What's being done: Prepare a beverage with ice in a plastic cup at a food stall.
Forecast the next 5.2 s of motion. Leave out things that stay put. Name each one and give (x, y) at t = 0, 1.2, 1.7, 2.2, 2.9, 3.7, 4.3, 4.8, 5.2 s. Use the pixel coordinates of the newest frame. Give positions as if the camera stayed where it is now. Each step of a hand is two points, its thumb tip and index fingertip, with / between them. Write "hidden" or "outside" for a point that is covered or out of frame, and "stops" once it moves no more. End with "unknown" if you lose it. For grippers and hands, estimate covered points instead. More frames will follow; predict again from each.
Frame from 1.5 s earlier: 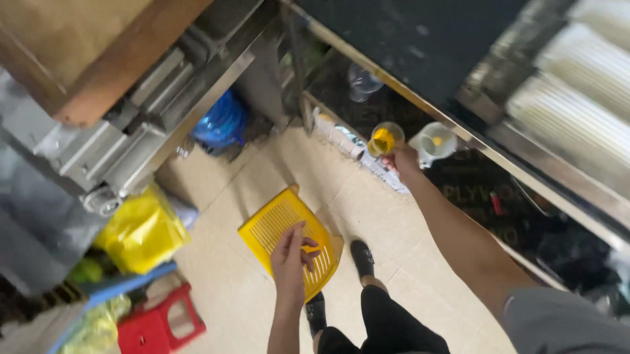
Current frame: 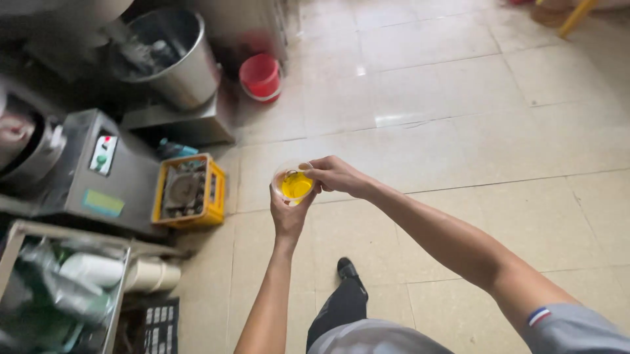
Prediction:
clear plastic cup with yellow drink: (294, 185) outside outside outside outside outside outside outside outside
left hand: (315, 189)/(288, 172) outside outside outside outside outside outside outside outside
right hand: (306, 172)/(298, 175) outside outside outside outside outside outside outside outside

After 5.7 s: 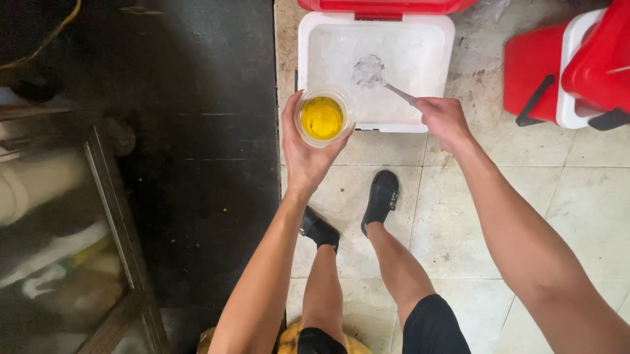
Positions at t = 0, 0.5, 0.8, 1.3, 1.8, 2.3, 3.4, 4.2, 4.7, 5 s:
clear plastic cup with yellow drink: (324, 116) (374, 87) (396, 77) (363, 85) (330, 105) (364, 94) (331, 104) (374, 80) (364, 96) (335, 158)
red hinged cooler lid: (384, 6) (384, 6) (384, 6) (384, 6) (384, 6) (384, 6) (384, 6) (384, 6) (384, 6) outside
perforated metal ladle: (390, 87) (452, 72) (461, 81) (427, 55) (386, 84) (441, 88) (382, 84) (449, 92) (435, 101) (426, 107)
left hand: (351, 131)/(299, 89) (391, 106)/(355, 59) (408, 100)/(376, 47) (383, 102)/(341, 58) (354, 119)/(304, 79) (384, 109)/(343, 65) (355, 118)/(306, 78) (392, 100)/(349, 49) (390, 121)/(333, 62) (370, 184)/(290, 122)
right hand: (419, 100)/(415, 104) (486, 114)/(480, 103) (470, 140)/(473, 118) (434, 88)/(433, 78) (414, 95)/(410, 98) (476, 126)/(468, 117) (399, 98)/(397, 91) (472, 149)/(473, 126) (409, 97)/(406, 65) outside

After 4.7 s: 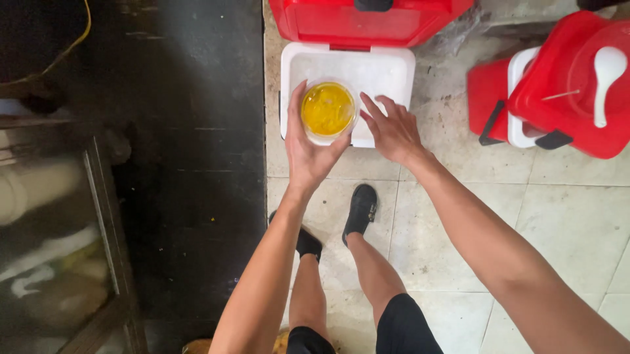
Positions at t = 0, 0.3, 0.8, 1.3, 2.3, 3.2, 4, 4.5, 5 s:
clear plastic cup with yellow drink: (328, 110) (298, 156) (280, 184) (278, 180) hidden hidden outside outside outside
perforated metal ladle: (375, 113) (368, 117) (361, 108) (354, 89) hidden hidden hidden hidden hidden
left hand: (350, 131)/(302, 82) (327, 178)/(263, 126) (310, 206)/(244, 155) (308, 202)/(245, 151) unknown
right hand: (375, 114)/(371, 88) (426, 24)/outside (381, 132)/(389, 110) (384, 108)/(390, 85) (622, 331)/outside unknown

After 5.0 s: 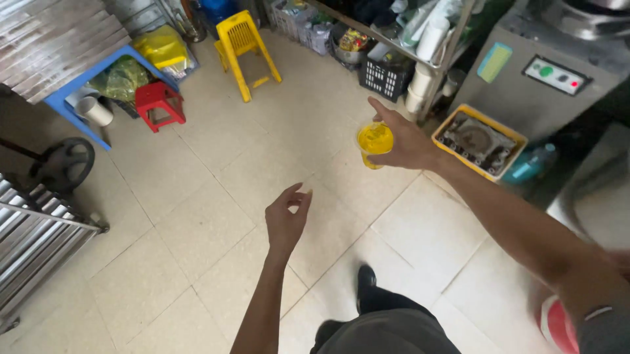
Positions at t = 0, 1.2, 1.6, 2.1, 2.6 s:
clear plastic cup with yellow drink: (375, 144) outside outside outside outside
left hand: (310, 193)/(302, 183) outside outside outside outside
right hand: (370, 159)/(371, 96) outside outside outside outside

